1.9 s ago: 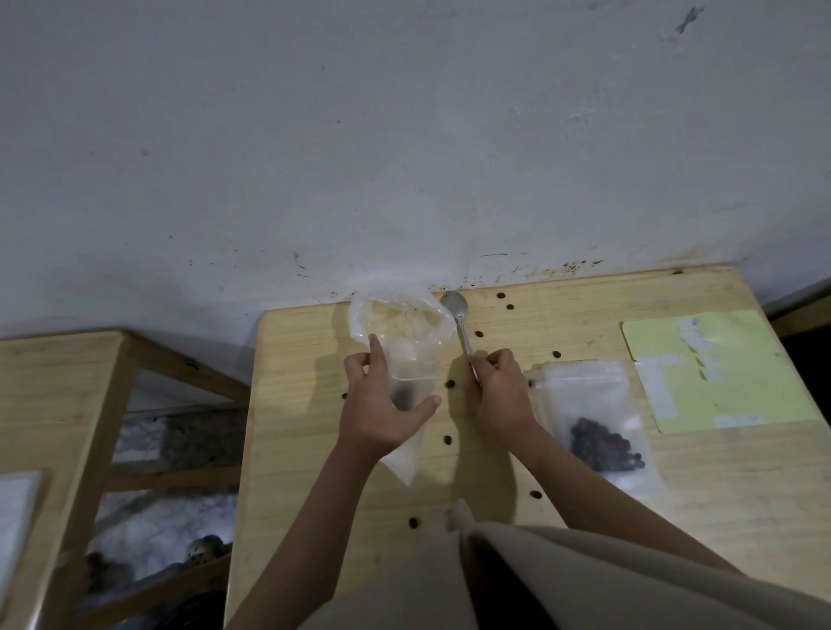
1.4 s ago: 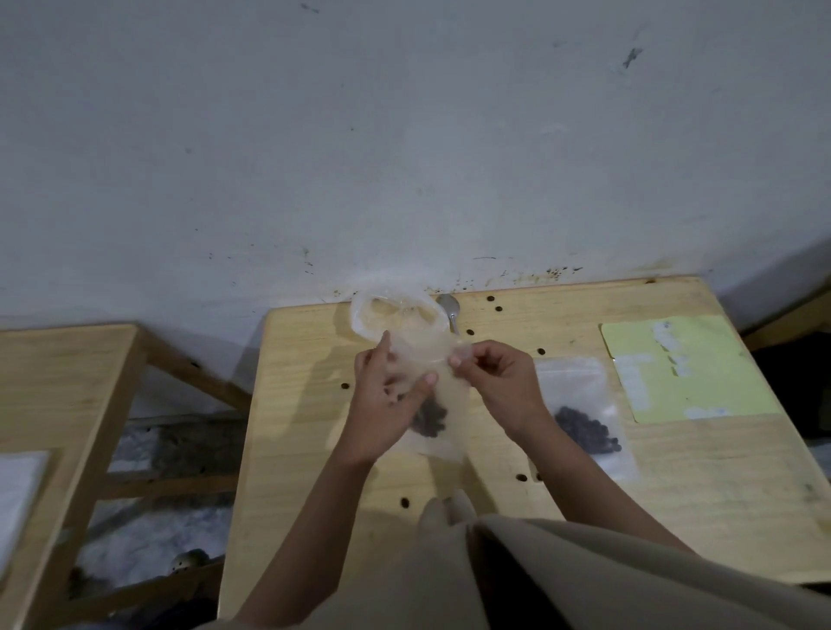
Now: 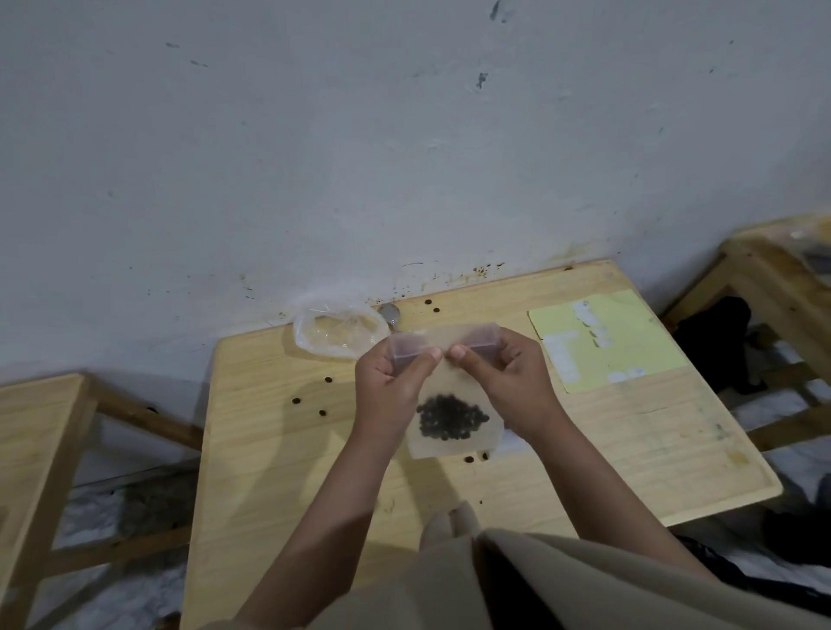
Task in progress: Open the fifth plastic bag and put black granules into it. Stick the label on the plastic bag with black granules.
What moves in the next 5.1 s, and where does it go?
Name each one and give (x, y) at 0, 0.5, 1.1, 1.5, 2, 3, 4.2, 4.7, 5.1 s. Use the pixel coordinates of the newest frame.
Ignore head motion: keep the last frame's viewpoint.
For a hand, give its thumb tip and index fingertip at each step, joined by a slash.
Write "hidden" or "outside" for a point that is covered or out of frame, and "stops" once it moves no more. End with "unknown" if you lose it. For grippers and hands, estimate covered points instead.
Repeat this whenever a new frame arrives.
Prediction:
zip bag of black granules: (451, 394) (493, 398) (521, 362) (520, 333) (515, 326) (339, 378) (253, 373) stops
zip bag of black granules: (513, 442) (513, 442) (513, 442) (513, 442) (513, 442) (513, 442) (513, 442) (513, 442) (510, 395)
small white label: hidden hidden hidden hidden (566, 277) (334, 345) (251, 348) stops
left hand: (438, 351)/(436, 346) (455, 348)/(470, 344) (496, 341)/(499, 310) (505, 325)/(493, 294) (503, 318)/(500, 287) (314, 346)/(313, 323) (246, 382)/(236, 363) (348, 385)/(344, 361) (484, 392)/(472, 372)
right hand: (452, 347)/(450, 348) (505, 341)/(503, 345) (548, 322)/(550, 327) (588, 305)/(590, 309) (576, 274)/(581, 283) (365, 345)/(383, 346) (275, 378)/(280, 364) (402, 382)/(407, 374) (532, 381)/(553, 369)

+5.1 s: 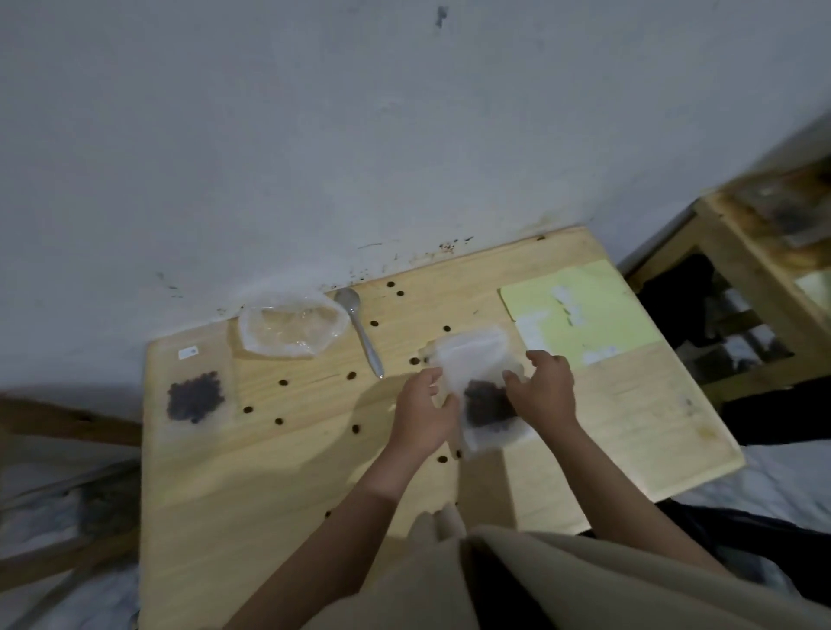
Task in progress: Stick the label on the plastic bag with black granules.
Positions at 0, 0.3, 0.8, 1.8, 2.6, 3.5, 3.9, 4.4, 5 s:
zip bag of black granules: (483, 387) (487, 380) (500, 350) (505, 342) (373, 408) (187, 387) (187, 380) stops
small white label: hidden hidden hidden (497, 307) (382, 355) (185, 352) (184, 347) stops
left hand: (456, 391)/(443, 366) (464, 374)/(456, 354) (476, 342)/(478, 307) (488, 318)/(490, 290) (362, 365)/(366, 352) (176, 426)/(163, 410) (172, 415)/(160, 399) (362, 414)/(354, 389) (464, 394)/(443, 372)
right hand: (506, 372)/(528, 356) (511, 359)/(522, 350) (578, 310)/(578, 306) (511, 301)/(524, 302) (400, 352)/(411, 341) (206, 396)/(221, 369) (210, 397)/(227, 367) (441, 389)/(451, 375) (505, 385)/(505, 381)

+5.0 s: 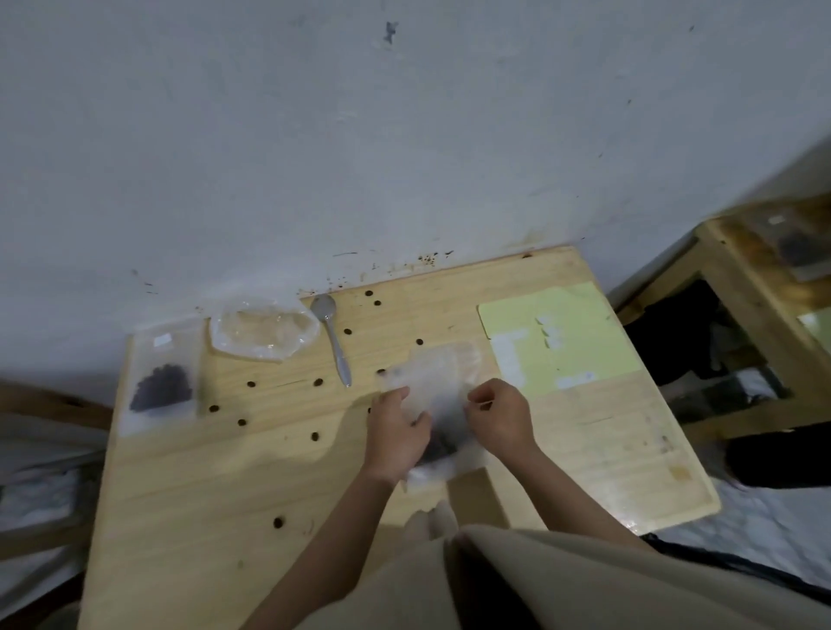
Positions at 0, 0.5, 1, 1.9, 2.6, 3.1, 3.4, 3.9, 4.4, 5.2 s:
zip bag of black granules: (441, 413) (438, 414) (476, 385) (464, 361) (428, 396) (267, 423) (177, 410) (182, 374) (161, 375) (156, 373)
zip bag of black granules: hidden hidden (443, 428) (443, 428) (443, 428) (443, 428) (443, 428) (443, 428) (443, 428) (431, 413)
small white label: hidden hidden hidden hidden (422, 361) (273, 387) (181, 364) (182, 343) (157, 343) (157, 343)
left hand: (424, 409)/(408, 386) (421, 416)/(406, 391) (449, 370)/(450, 333) (453, 349)/(457, 319) (418, 380)/(420, 347) (211, 407)/(207, 390) (115, 415)/(92, 383) (139, 406)/(131, 383) (152, 406)/(142, 383) (409, 414)/(402, 392)
right hand: (469, 403)/(470, 399) (451, 397)/(457, 398) (531, 345)/(531, 349) (550, 320)/(550, 317) (424, 363)/(435, 368) (283, 416)/(299, 409) (178, 451)/(169, 429) (165, 394)/(187, 365) (196, 411)/(204, 393) (448, 419)/(461, 411)

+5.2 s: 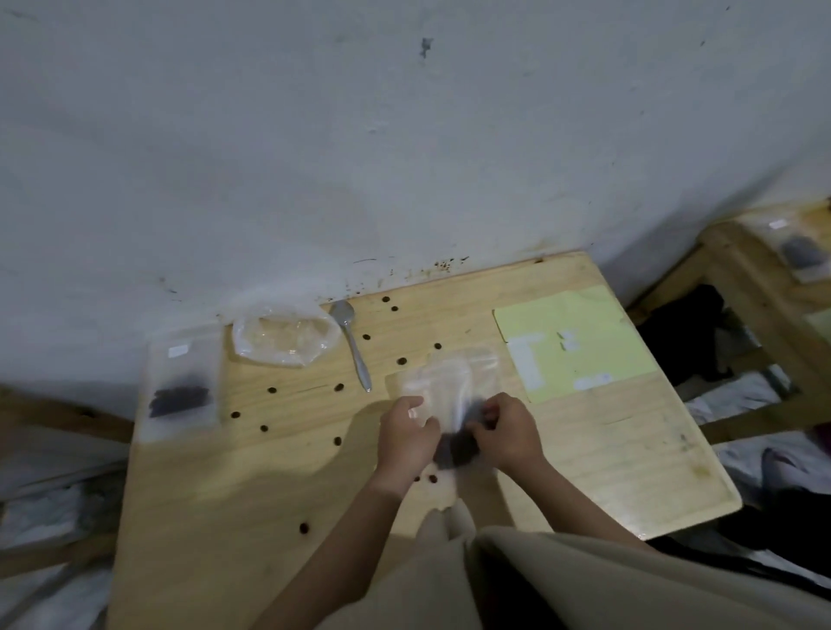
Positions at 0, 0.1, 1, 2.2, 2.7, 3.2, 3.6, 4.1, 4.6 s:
zip bag of black granules: (453, 416) (456, 410) (489, 365) (330, 435) (193, 410) (196, 381) (175, 382) stops
zip bag of black granules: hidden hidden (478, 414) (478, 414) (478, 414) (478, 414) (478, 414) (466, 401) (473, 401)
small white label: hidden hidden (560, 332) (332, 393) (201, 364) (198, 351) (176, 350) stops
left hand: (432, 416)/(423, 396) (428, 410)/(426, 387) (471, 357)/(464, 323) (299, 410)/(300, 393) (143, 422)/(127, 399) (168, 407)/(155, 391) (174, 404)/(167, 387) (404, 421)/(397, 401) (456, 388)/(438, 362)
right hand: (470, 421)/(482, 413) (478, 410)/(488, 410) (582, 326)/(578, 328) (330, 402)/(328, 392) (197, 417)/(194, 384) (195, 377)/(210, 354) (208, 393)/(211, 386) (473, 402)/(482, 385) (502, 394)/(500, 371)

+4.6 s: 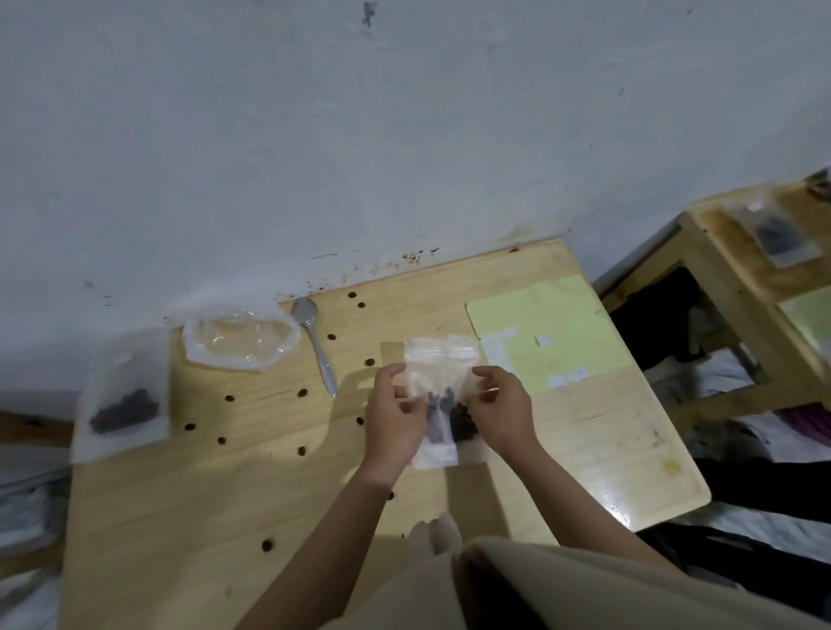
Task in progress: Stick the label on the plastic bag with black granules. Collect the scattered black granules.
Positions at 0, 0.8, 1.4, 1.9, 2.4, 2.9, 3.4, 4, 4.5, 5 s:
zip bag of black granules: (444, 403) (453, 365) (436, 386) (348, 425) (192, 440) (95, 427) (119, 391) stops
small white label: hidden (539, 331) (424, 352) (339, 400) (184, 404) (81, 391) (109, 359) (115, 356) stops
left hand: (425, 392)/(406, 365) (434, 362)/(427, 311) (417, 376)/(402, 342) (329, 406)/(304, 402) (147, 425)/(116, 416) (89, 463)/(59, 427) (105, 414)/(88, 393) (109, 470)/(68, 442) (220, 543)/(192, 489) (222, 547)/(196, 494)
right hand: (474, 395)/(472, 371) (553, 332)/(551, 335) (433, 348)/(448, 352) (348, 395)/(368, 395) (234, 465)/(236, 428) (125, 453)/(129, 410) (131, 411)/(155, 370) (153, 431)/(169, 397) (290, 556)/(300, 520) (264, 549)/(273, 537)

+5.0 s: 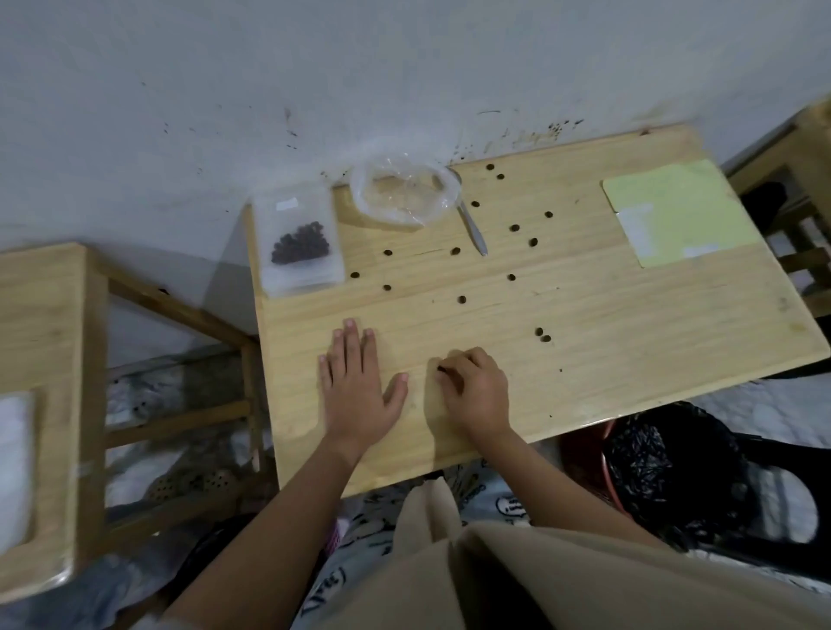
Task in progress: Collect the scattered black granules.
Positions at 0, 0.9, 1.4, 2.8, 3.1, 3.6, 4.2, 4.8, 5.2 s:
black granule: (539, 331) (539, 331) (539, 331) (539, 331) (460, 349) hidden hidden hidden hidden
left hand: (400, 375)/(367, 334) (401, 373)/(366, 333) (402, 373)/(366, 332) (402, 371)/(365, 331) (403, 371)/(366, 331) (402, 372)/(366, 333) (403, 373)/(367, 334) (363, 343)/(325, 324) (355, 342)/(316, 323)
right hand: (439, 376)/(443, 369) (551, 343)/(554, 351) (566, 354)/(557, 364) (509, 330)/(522, 317) (456, 349)/(454, 331) (481, 328)/(483, 337) (460, 298)/(465, 298) (422, 289)/(414, 299) (383, 291)/(391, 286)

